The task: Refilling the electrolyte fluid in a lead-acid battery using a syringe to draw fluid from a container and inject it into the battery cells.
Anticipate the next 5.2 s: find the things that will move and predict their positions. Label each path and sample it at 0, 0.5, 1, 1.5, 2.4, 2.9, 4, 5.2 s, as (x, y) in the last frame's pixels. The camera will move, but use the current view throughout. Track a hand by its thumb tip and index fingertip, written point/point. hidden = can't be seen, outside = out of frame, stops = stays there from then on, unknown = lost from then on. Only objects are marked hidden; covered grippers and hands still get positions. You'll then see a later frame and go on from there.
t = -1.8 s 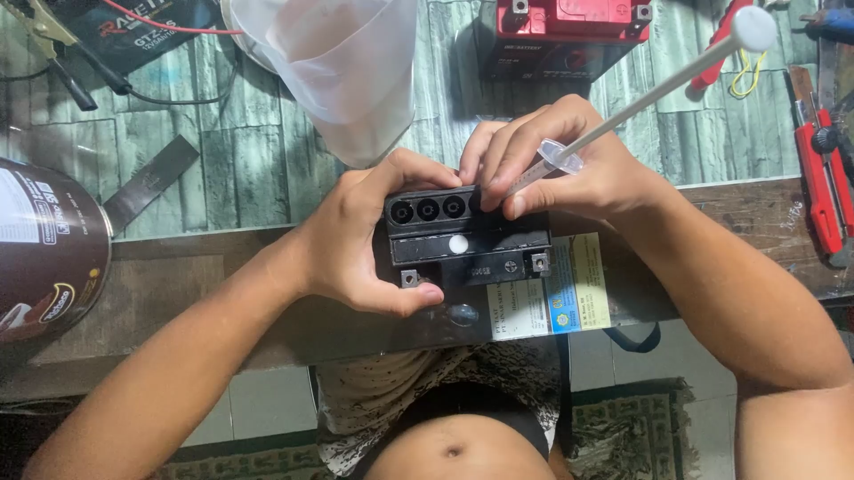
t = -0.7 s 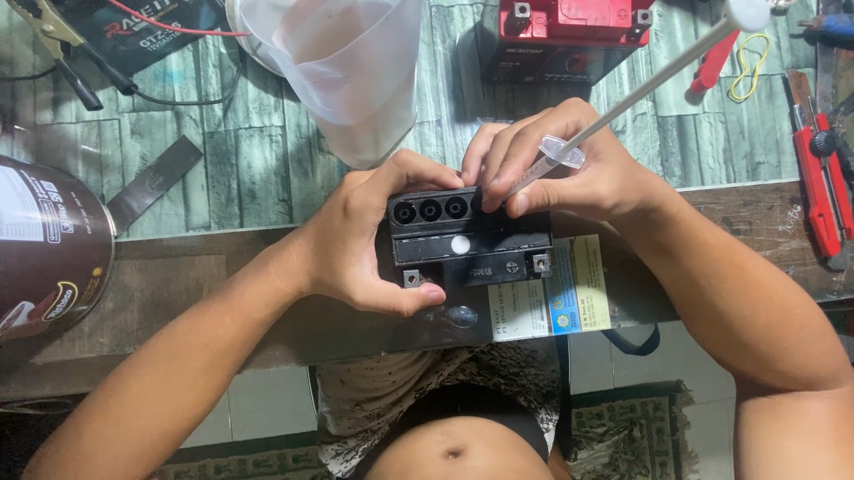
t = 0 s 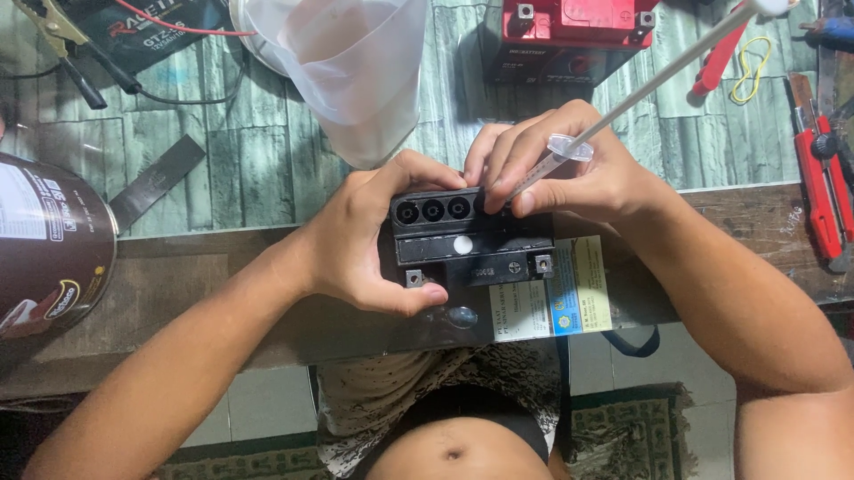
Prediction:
clear syringe with white plunger: (563, 152) (565, 152) (612, 164) (690, 39) (527, 163) (517, 159) (524, 170) (521, 165)
left hand: (441, 291)/(452, 186) (441, 291)/(452, 186) (465, 333)/(471, 185) (361, 178)/(433, 174) (411, 203)/(429, 183) (541, 148)/(580, 28) (453, 125)/(576, 109) (467, 204)/(526, 129)
right hand: (515, 212)/(498, 194) (516, 212)/(498, 197) (528, 217)/(526, 189) (592, 131)/(596, 100) (486, 204)/(481, 188) (486, 208)/(496, 201) (486, 206)/(488, 202) (491, 204)/(490, 193)

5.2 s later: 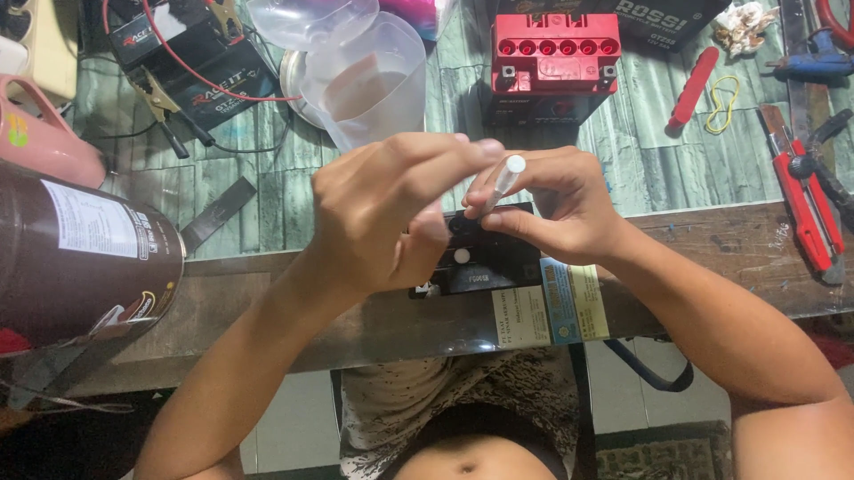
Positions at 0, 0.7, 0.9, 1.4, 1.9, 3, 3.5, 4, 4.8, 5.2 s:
clear syringe with white plunger: (502, 187) (563, 123) (536, 150) (612, 303) (578, 307) (552, 264) (653, 279) (600, 233) (566, 230) (552, 225)
left hand: (442, 206)/(486, 155) (392, 208)/(457, 208) (435, 281)/(460, 198) (443, 272)/(445, 203) (454, 313)/(459, 282) (457, 310)/(441, 291) unknown
right hand: (479, 218)/(478, 210) (541, 115)/(564, 119) (503, 150)/(518, 147) (579, 275)/(602, 280) (573, 312)/(575, 288) (551, 277)/(553, 271) (622, 263)/(666, 277) (561, 234)/(554, 242) (508, 211)/(507, 220) (519, 216)/(532, 220)

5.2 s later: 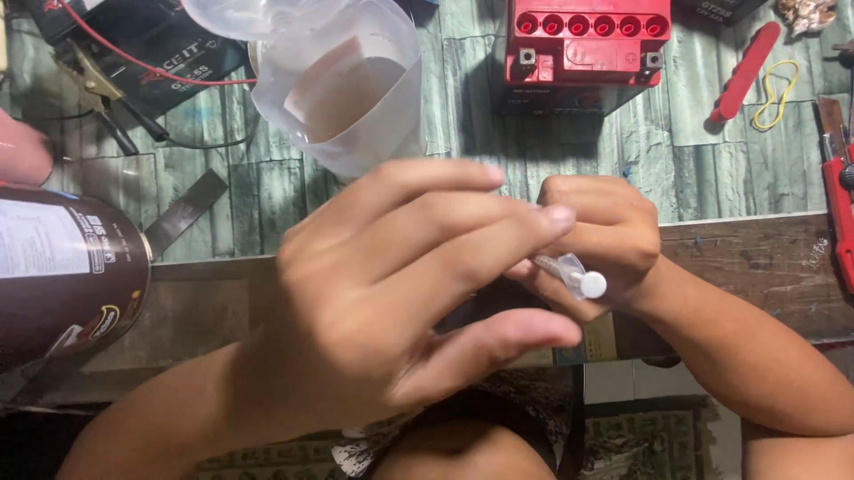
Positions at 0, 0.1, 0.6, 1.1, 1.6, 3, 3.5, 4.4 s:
clear syringe with white plunger: (560, 269) (564, 269) (571, 262) (578, 256) (585, 250) (579, 226) (481, 224) (446, 253)
left hand: (565, 334)/(549, 236) (603, 315)/(601, 251) (644, 286)/(626, 255) (693, 340)/(665, 267) (626, 373)/(627, 207) (380, 312)/(429, 232) (432, 254)/(457, 239) (444, 253)/(464, 254)
right hand: (521, 260)/(537, 256) (558, 280)/(571, 261) (538, 235)/(562, 247) (542, 234)/(537, 231) (558, 277)/(522, 249) (475, 252)/(480, 244) (548, 322)/(534, 153) (465, 198)/(532, 162)

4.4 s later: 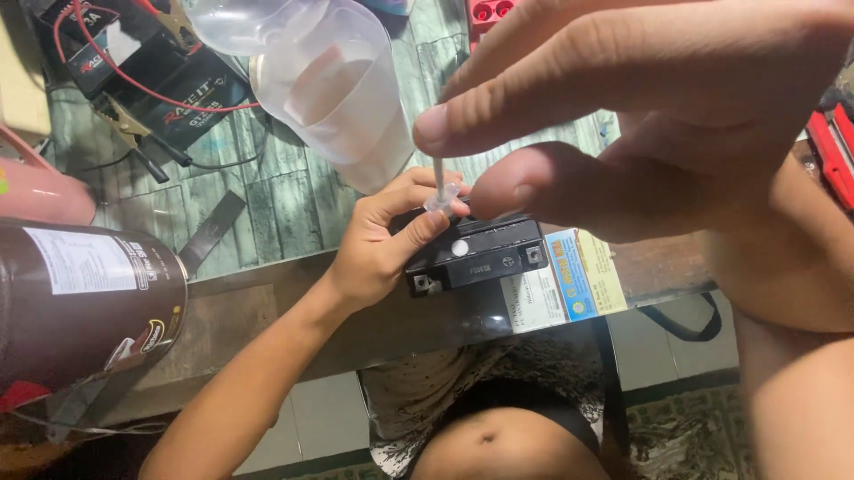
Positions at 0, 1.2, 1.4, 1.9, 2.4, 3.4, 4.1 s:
clear syringe with white plunger: (442, 197) (435, 203) (433, 205) hidden hidden (346, 25) hidden
left hand: (445, 213)/(464, 214) (439, 213)/(456, 210) (440, 212)/(461, 201) (438, 213)/(457, 205) (439, 210)/(460, 210) (291, 147)/(284, 128) (354, 31)/(336, 25)
right hand: (439, 119)/(487, 80) (416, 190)/(437, 164) (427, 206)/(442, 179) (420, 232)/(438, 206) (410, 231)/(445, 202) outside outside

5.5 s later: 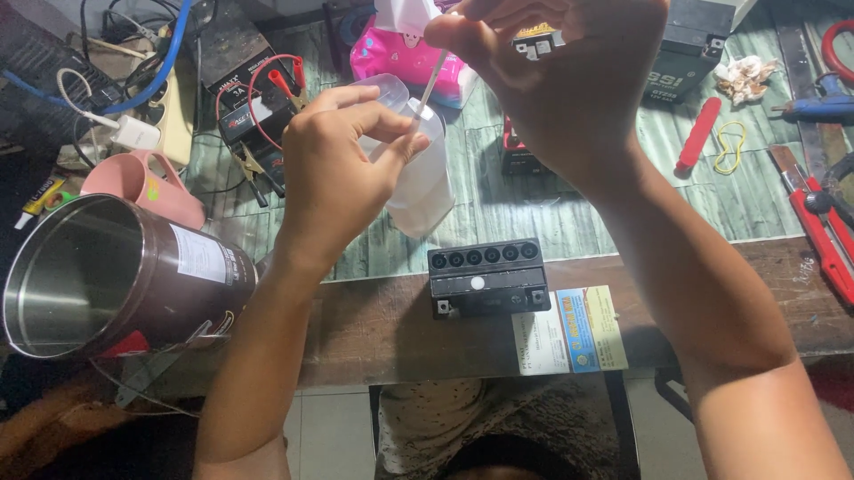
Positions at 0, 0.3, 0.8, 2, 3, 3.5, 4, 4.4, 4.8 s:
clear syringe with white plunger: (416, 112) (414, 115) (409, 107) (412, 91) (482, 127) (520, 146) (565, 176) (549, 196) (527, 216)
left hand: (423, 139)/(411, 130) (420, 139)/(409, 128) (419, 126)/(406, 110) (357, 201)/(319, 171) (393, 187)/(353, 128) (376, 220)/(379, 198) (426, 237)/(451, 229) (434, 242)/(464, 236) (435, 240)/(463, 235)
right hand: (425, 6)/(457, 19) (413, 15)/(434, 21) (404, 83)/(444, 35) (400, 76)/(421, 67) unknown

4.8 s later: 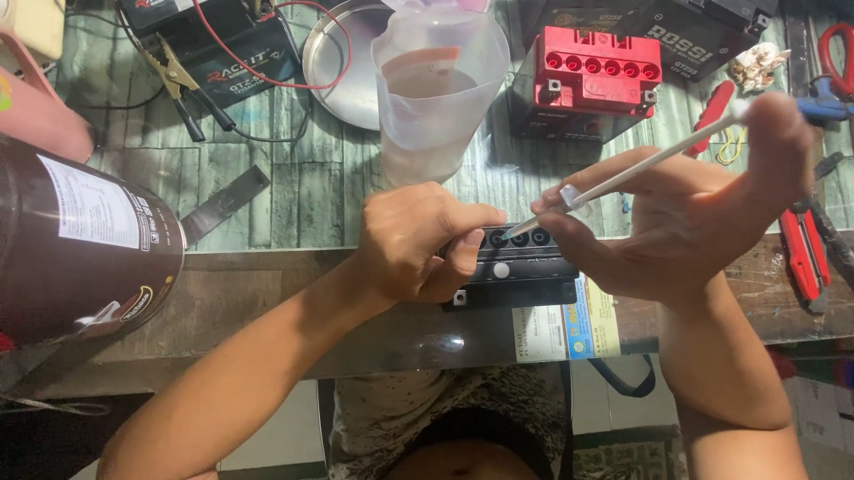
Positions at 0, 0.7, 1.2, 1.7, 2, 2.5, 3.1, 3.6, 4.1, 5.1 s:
clear syringe with white plunger: (567, 201) (557, 210) (556, 220) (554, 219) (556, 219) (554, 220) (551, 220) (605, 197) (786, 236) (568, 178)
left hand: (466, 225)/(497, 220) (466, 227)/(497, 219) (468, 227)/(498, 220) (468, 227)/(497, 219) (468, 228)/(499, 219) (467, 227)/(497, 220) (467, 228)/(499, 221) (456, 223)/(488, 219) (447, 226)/(480, 220) (446, 237)/(470, 234)
right hand: (549, 200)/(584, 171) (541, 209)/(618, 146) (545, 220)/(675, 181) (545, 221)/(643, 180) (543, 229)/(626, 192) (542, 233)/(612, 201) (538, 229)/(590, 209) (582, 196)/(659, 170) (731, 220)/(850, 228) (715, 74)/(731, 75)

